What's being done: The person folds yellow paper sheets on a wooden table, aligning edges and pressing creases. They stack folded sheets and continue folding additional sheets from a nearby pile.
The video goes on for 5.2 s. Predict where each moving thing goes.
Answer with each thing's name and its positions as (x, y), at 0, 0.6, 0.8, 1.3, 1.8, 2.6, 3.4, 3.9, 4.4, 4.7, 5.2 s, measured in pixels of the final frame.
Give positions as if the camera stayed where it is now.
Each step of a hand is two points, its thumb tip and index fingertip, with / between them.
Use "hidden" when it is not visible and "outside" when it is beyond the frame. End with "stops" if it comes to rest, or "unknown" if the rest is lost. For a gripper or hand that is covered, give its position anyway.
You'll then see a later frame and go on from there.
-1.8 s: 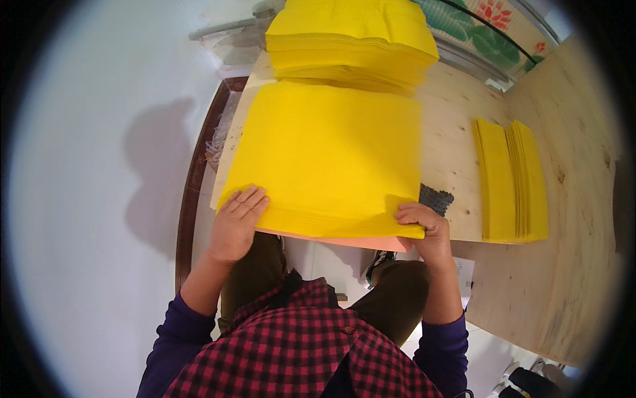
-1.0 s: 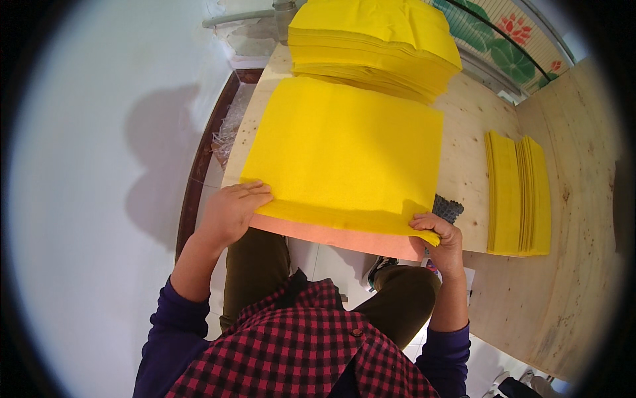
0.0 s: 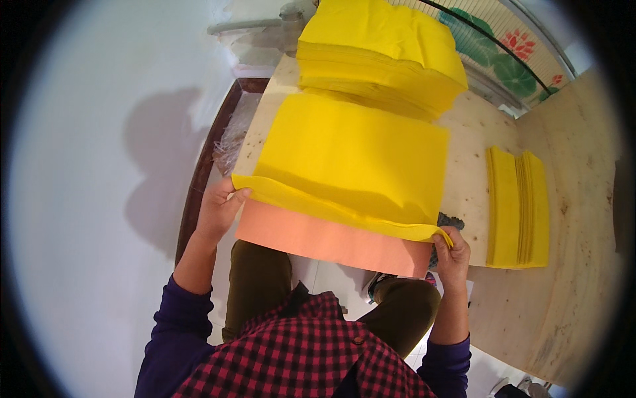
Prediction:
left hand: (247, 191)/(253, 180) (253, 177)/(251, 184) (250, 170)/(250, 174) (248, 165)/(249, 168) (250, 178)/(246, 184) (257, 186)/(247, 187) (338, 221)/(336, 183) (316, 208)/(309, 171) (305, 204)/(296, 168) (270, 192)/(251, 161) (350, 206)/(343, 169)
right hand: (434, 235)/(433, 234) (434, 215)/(433, 217) (442, 213)/(438, 214) (431, 205)/(431, 207) (426, 220)/(436, 210) (424, 220)/(439, 207) (424, 220)/(439, 206) (344, 215)/(370, 176) (374, 220)/(408, 190) unknown

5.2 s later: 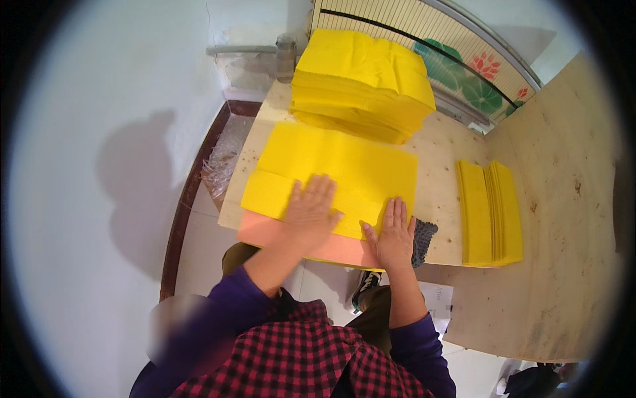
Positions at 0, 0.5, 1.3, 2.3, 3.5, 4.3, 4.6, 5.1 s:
yellow paper sheets: (336, 179) (336, 179) (336, 179) (336, 179) (336, 179) (334, 191) stops
left hand: (335, 214)/(329, 181) (294, 199)/(280, 170) (266, 193)/(254, 166) (248, 217)/(249, 209) (251, 207)/(258, 207) (241, 208)/(252, 208) (246, 188)/(256, 193) (268, 157)/(273, 155)
right hand: (364, 225)/(394, 199) (303, 217)/(323, 184) (380, 222)/(403, 199) (406, 253)/(402, 246) (414, 236)/(403, 243) (412, 241)/(407, 251) (411, 230)/(410, 242) (407, 188)/(407, 195)

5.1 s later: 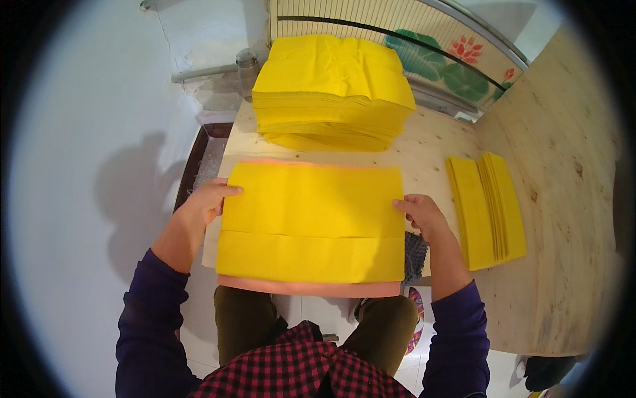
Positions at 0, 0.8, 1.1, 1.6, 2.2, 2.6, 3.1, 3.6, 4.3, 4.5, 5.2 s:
yellow paper sheets: (313, 221) (313, 235) (310, 245) stops
left hand: (240, 189)/(246, 186) (234, 201)/(237, 192) (231, 233)/(232, 226) (202, 218)/(217, 210) (313, 242)/(302, 210) (307, 243)/(299, 211) (305, 242)/(300, 211) (307, 245)/(301, 213) (302, 250)/(294, 215) (289, 244)/(271, 210) (325, 229)/(305, 197)
right hand: (393, 202)/(395, 209) (401, 207)/(399, 201) (401, 242)/(399, 238) (396, 247)/(396, 244) (399, 247)/(399, 243) (427, 247)/(422, 234) (431, 239)/(408, 219) (420, 238)/(409, 215) (310, 242)/(337, 207) (351, 237)/(382, 209) unknown

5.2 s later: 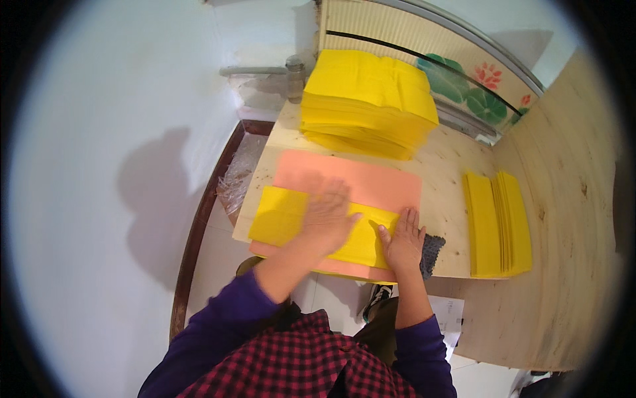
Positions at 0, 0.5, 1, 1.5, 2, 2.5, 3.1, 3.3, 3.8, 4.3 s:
yellow paper sheets: (333, 227) (333, 227) (333, 227) (333, 227) (333, 227) (339, 227) (349, 229) (366, 238) (366, 241) (390, 274)
left hand: (352, 217)/(337, 189) (312, 207)/(293, 182) (308, 208)/(291, 181) (282, 199)/(265, 177) (330, 218)/(326, 188) (262, 201)/(257, 195) (252, 199)/(249, 190) (273, 215)/(275, 205) (293, 202)/(293, 195) (356, 287)/(371, 295)

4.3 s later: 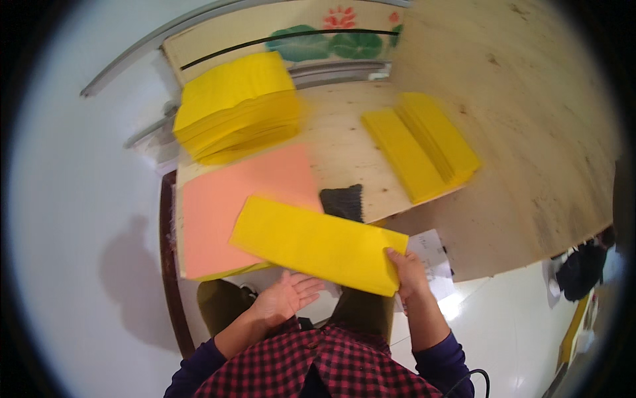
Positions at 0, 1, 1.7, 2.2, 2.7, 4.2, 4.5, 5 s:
yellow paper sheets: (320, 244) (378, 204) (408, 152) (404, 159) (403, 158) (402, 149) stops
left hand: (284, 270)/(309, 271) (335, 170)/(347, 164) (384, 116)/(388, 117) (372, 123)/(372, 120) (371, 120)/(359, 111) (341, 201)/(343, 182) (212, 239)/(217, 220) (209, 251)/(208, 245)
right hand: (385, 249)/(380, 244) (433, 261)/(429, 251) (439, 189)/(437, 190) (436, 193)/(434, 194) (436, 195)/(438, 194) (418, 206)/(419, 197) (378, 210)/(376, 197) (304, 216)/(305, 207)

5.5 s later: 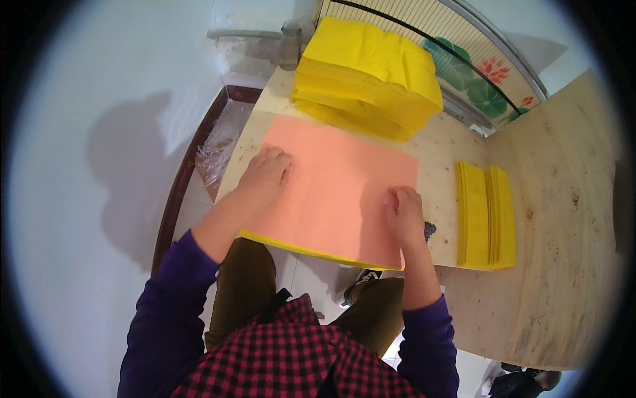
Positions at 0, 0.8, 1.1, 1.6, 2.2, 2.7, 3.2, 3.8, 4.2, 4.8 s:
pink paper sheet: (336, 189) (334, 185) (335, 182) (338, 179) (342, 176) (342, 173) (342, 171) (344, 169) (343, 166) (337, 164)
left hand: (284, 174)/(288, 166) (271, 184)/(278, 174) (273, 179)/(279, 170) (274, 180)/(279, 173) (277, 181)/(283, 171) (276, 173)/(283, 164) (280, 172)/(283, 163) (269, 186)/(273, 179) (272, 179)/(276, 173) (249, 202)/(258, 186)
right hand: (388, 204)/(393, 192) (393, 207)/(394, 195) (402, 192)/(403, 182) (402, 205)/(403, 194) (400, 204)/(403, 194) (402, 200)/(404, 191) (403, 199)/(406, 188) (403, 215)/(404, 204) (406, 206)/(406, 194) (397, 241)/(399, 223)

